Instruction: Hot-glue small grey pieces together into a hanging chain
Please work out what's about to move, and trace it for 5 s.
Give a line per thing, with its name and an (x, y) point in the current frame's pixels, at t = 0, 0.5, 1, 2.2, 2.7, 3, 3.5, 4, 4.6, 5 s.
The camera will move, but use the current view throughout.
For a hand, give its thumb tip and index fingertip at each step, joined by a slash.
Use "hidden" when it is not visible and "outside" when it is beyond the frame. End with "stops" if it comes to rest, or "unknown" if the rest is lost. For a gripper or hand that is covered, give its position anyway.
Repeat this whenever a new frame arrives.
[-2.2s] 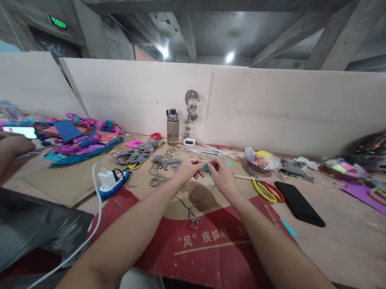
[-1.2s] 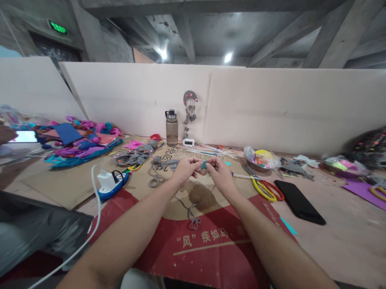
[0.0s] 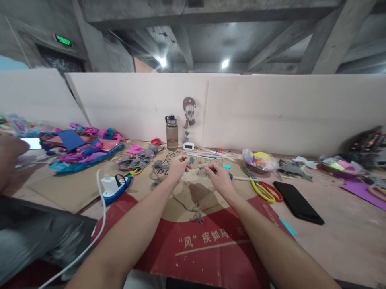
small teal piece wrapped in grey yarn: (191, 160) (179, 156) (174, 155) (175, 155) (167, 152) (170, 151) (184, 154) (191, 158) stops
long grey yarn strand: (197, 212) (194, 209) (192, 207) (191, 219) stops
blue hot glue gun: (230, 177) (230, 177) (230, 177) (230, 177) (223, 177) (220, 177) (220, 157) (211, 160) stops
left hand: (192, 158)/(190, 160) (180, 154)/(178, 156) (173, 155)/(173, 155) (174, 154)/(173, 155) (166, 151)/(167, 152) (169, 150)/(169, 151) (184, 153)/(182, 154) (191, 156)/(190, 158) stops
right hand: (206, 168)/(207, 173) (205, 167)/(207, 171) (205, 174)/(201, 176) (199, 197)/(200, 201) unknown

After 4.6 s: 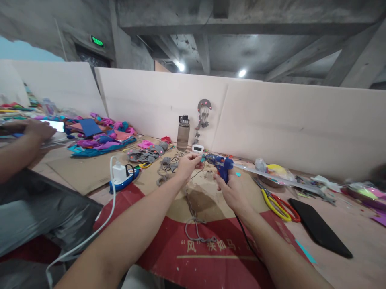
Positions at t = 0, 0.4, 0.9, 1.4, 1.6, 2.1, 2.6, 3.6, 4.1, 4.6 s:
small teal piece wrapped in grey yarn: (203, 159) (202, 159) (202, 159) (202, 159) (203, 159) (202, 159) (203, 159) (201, 158) (200, 156) (209, 164)
blue hot glue gun: (223, 164) (223, 164) (223, 164) (222, 165) (223, 165) (223, 164) (223, 164) (224, 165) (230, 164) (235, 172)

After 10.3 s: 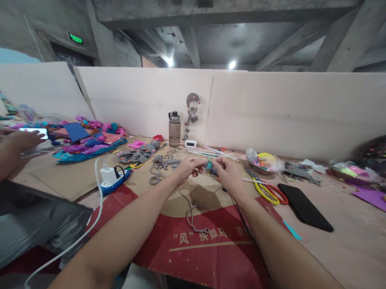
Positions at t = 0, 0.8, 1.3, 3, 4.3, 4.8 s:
small teal piece wrapped in grey yarn: (209, 165) (206, 167) (205, 172) (200, 160) (192, 156) (191, 154)
long grey yarn strand: (192, 221) (192, 220) (194, 219) (195, 207) stops
blue hot glue gun: (214, 172) (214, 172) hidden hidden (218, 156) (212, 158)
left hand: (206, 161)/(206, 167) (201, 155)/(202, 163) (207, 162)/(208, 171) (199, 158)/(196, 159) (192, 155)/(190, 156) (191, 153)/(188, 154)
right hand: (213, 161)/(213, 166) (211, 164)/(210, 167) (209, 168)/(206, 169) unknown

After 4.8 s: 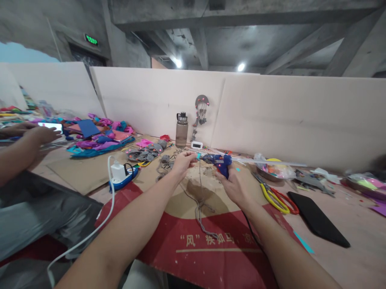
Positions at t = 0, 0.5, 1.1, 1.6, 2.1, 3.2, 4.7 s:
small teal piece wrapped in grey yarn: (199, 156) (199, 156) (199, 156) (200, 156) (200, 157) (203, 159) (213, 166)
blue hot glue gun: (221, 161) (221, 162) (221, 162) (220, 162) (220, 162) hidden (220, 176)
left hand: (198, 155)/(195, 155) (199, 155)/(196, 155) (199, 154)/(196, 155) (200, 155)/(196, 156) (200, 155)/(196, 156) (203, 157)/(200, 158) (215, 167)/(211, 164)

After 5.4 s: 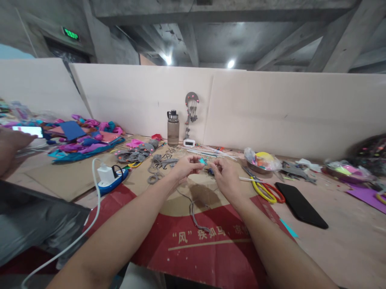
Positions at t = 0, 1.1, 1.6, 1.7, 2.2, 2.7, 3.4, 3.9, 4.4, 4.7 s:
left hand: (207, 166)/(203, 161) (209, 169)/(205, 167) (210, 169)/(206, 168) (210, 170)/(207, 168) (210, 169)/(208, 170) (206, 168)/(204, 169) (209, 169)/(208, 166) (208, 168)/(206, 163) stops

